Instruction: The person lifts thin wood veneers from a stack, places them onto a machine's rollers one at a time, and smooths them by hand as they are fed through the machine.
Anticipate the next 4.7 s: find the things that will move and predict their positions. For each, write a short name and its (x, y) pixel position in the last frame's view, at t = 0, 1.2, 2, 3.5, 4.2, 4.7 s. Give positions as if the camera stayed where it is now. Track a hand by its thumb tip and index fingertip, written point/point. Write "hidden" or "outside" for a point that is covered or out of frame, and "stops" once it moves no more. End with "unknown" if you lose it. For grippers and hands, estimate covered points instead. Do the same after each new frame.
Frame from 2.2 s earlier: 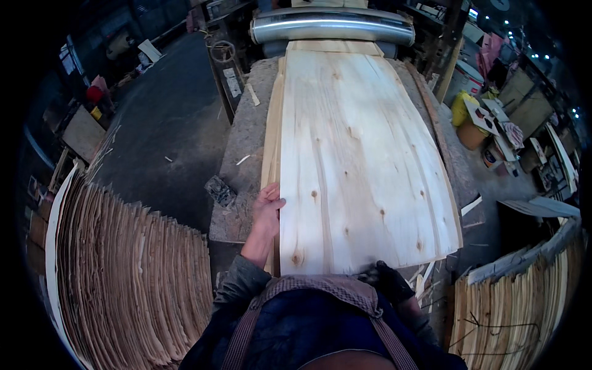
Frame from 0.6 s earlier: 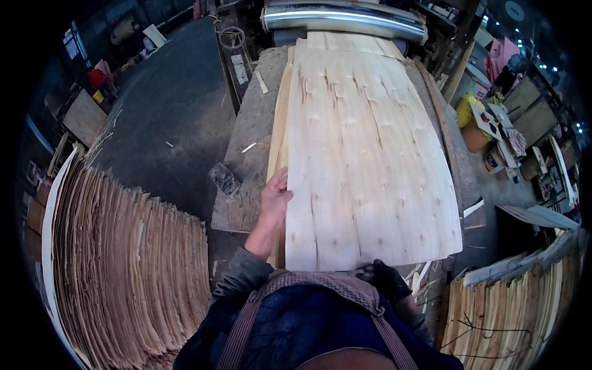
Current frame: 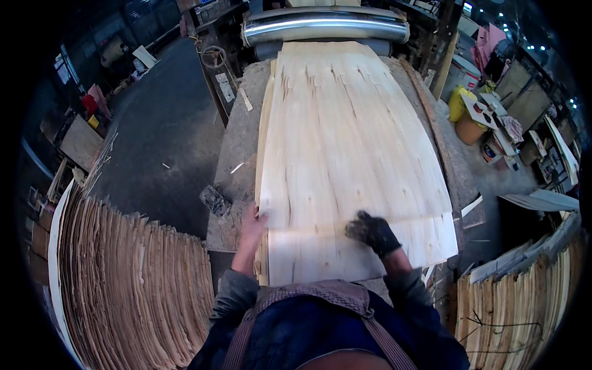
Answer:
long wooden stick: (432, 118) (432, 118) (437, 133) (416, 76) (357, 33) outside
cracked knotty veneer sheet: (344, 129) (317, 49) hidden hidden hidden hidden
veneer sheet with oval grain marks: (333, 257) (349, 159) (347, 148) (342, 132) stops
left hand: (265, 216)/(254, 202) (278, 225)/(270, 200) (263, 225)/(260, 209) (429, 170)/(438, 157) (298, 190)/(289, 175) (298, 188)/(290, 176)
right hand: (366, 216)/(359, 216) (380, 273)/(370, 278) (447, 230)/(460, 224) (418, 244)/(414, 221) (363, 121)/(367, 114) (379, 40)/(377, 41)

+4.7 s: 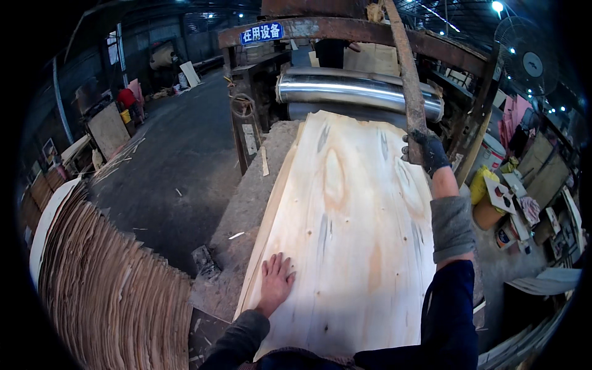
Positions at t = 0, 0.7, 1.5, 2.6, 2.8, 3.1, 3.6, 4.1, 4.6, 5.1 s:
long wooden stick: (409, 74) (411, 68) (407, 61) (409, 57) (408, 60) (414, 75) (437, 123) (481, 242) (455, 265) (458, 260)
right hand: (414, 130)/(411, 130) (418, 115)/(416, 116) (415, 113)/(411, 115) (415, 113)/(412, 115) (413, 116)/(410, 118) (422, 149)/(417, 149) (454, 215)/(443, 213) outside (447, 348)/(449, 341) outside

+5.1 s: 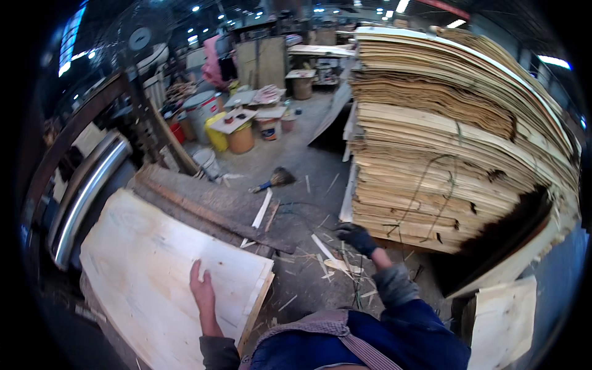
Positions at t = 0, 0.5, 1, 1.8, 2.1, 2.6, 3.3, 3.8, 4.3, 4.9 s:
bundle of pale veneer sheets: (435, 41) (435, 41) (432, 33) (438, 48) (429, 65) (448, 103) (394, 106) (290, 214) (215, 293) (211, 310)
left hand: (208, 274)/(200, 261) (346, 173)/(345, 153) (418, 103)/(418, 87) (439, 60)/(441, 57) (448, 120)/(432, 94) (367, 129)/(356, 118) (278, 193)/(276, 175) (126, 307)/(130, 297) outside outside
right hand: (340, 237)/(339, 231) (482, 98)/(489, 79) (471, 53)/(471, 42) (488, 72)/(481, 62) (491, 95)/(480, 81) (458, 188)/(454, 161) (560, 201)/(554, 204) (475, 267)/(472, 264) (376, 331)/(386, 333) (344, 339)/(339, 351)

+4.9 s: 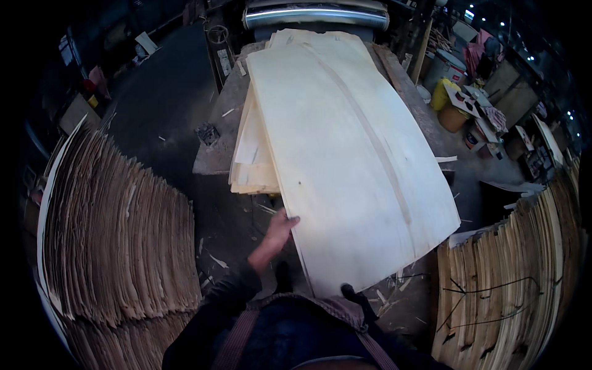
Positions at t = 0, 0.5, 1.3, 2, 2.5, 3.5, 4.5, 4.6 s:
bundle of pale veneer sheets: (347, 153) (319, 131) (316, 129) (315, 89) (312, 95) hidden hidden hidden
pale streaked veneer sheet: hidden hidden hidden hidden hidden (291, 66) (315, 42) (299, 15)
left hand: (297, 218)/(298, 215) (258, 188)/(262, 186) (252, 137)/(250, 140) (238, 139)/(234, 140) (254, 121)/(254, 122) (249, 103)/(247, 95) (254, 144)/(242, 138) (253, 144)/(241, 139)
right hand: (375, 278)/(357, 280) (361, 241)/(349, 236) (349, 274)/(353, 268) (315, 163)/(313, 162) (324, 189)/(324, 180) (318, 177)/(312, 184) (327, 90)/(324, 92) (327, 86)/(324, 87)

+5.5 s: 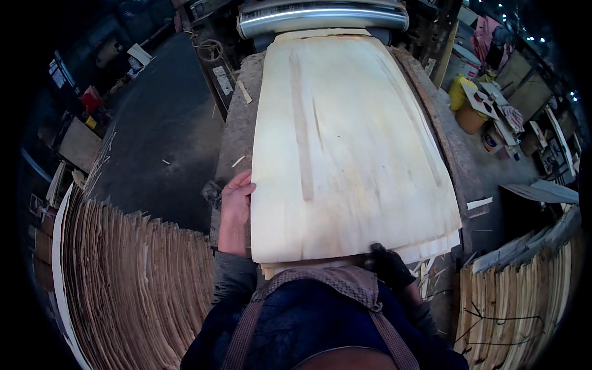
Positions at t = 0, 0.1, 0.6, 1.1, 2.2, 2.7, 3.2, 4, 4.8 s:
pale streaked veneer sheet: (344, 143) (343, 139) (342, 81) (332, 48) hidden hidden hidden hidden hidden
pale streaked veneer sheet: hidden hidden (348, 196) (351, 154) (348, 75) (324, 39) (324, 39) hidden hidden
pale streaked veneer sheet: hidden hidden hidden hidden (346, 193) (346, 153) (336, 140) (331, 69) (331, 69)
pale veneer sheet with two knots: hidden hidden hidden hidden hidden hidden hidden (348, 164) (336, 145)
left hand: (254, 185)/(256, 170) (253, 183)/(253, 170) (281, 207)/(260, 195) (257, 196)/(253, 181) (276, 211)/(257, 199) (253, 203)/(254, 195) (242, 173)/(250, 157) (267, 207)/(262, 199) (254, 171)/(254, 149)
right hand: (378, 247)/(369, 251) (376, 238)/(368, 242) (358, 136)/(350, 134) (355, 234)/(344, 232) (353, 133)/(346, 132) (357, 243)/(346, 239) (375, 252)/(366, 254) (343, 172)/(334, 166) (385, 246)/(377, 255)

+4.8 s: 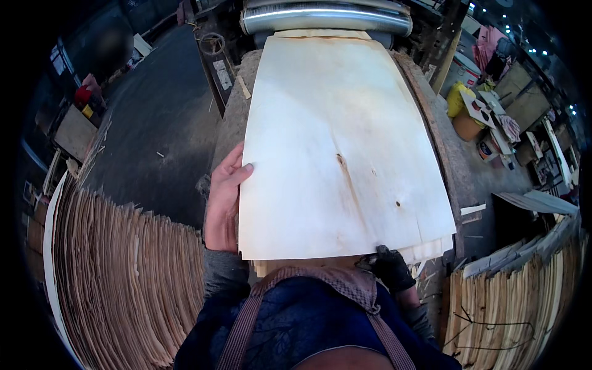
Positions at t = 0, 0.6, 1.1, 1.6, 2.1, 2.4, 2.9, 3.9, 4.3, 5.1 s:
veneer sheet with oval grain marks: hidden (332, 181) (342, 141) (342, 125) (346, 92) (344, 67) (344, 67) hidden hidden hidden
pale veneer sheet with two knots: (340, 143) (352, 78) (346, 42) (346, 42) hidden hidden hidden hidden hidden hidden
knotty veneer sheet: hidden (319, 244) (319, 244) (319, 244) (319, 244) (319, 244) (346, 163) (354, 98) (338, 42) (338, 42)
knotty veneer sheet: hidden hidden hidden hidden hidden hidden hidden (339, 223) (339, 223) (345, 149)
left hand: (253, 167)/(253, 144) (265, 197)/(252, 183) (259, 187)/(258, 169) (244, 182)/(242, 160) (279, 212)/(261, 193) (273, 214)/(260, 198) (273, 210)/(269, 193) (265, 179)/(254, 163) (277, 206)/(265, 192) (261, 181)/(257, 156)
right hand: (380, 248)/(371, 256) (350, 146)/(345, 143) (351, 225)/(340, 225) (378, 222)/(372, 236) (369, 158)/(362, 155) (352, 175)/(345, 168) (365, 268)/(359, 262) (364, 173)/(358, 170) (347, 181)/(341, 175) (380, 257)/(371, 262)

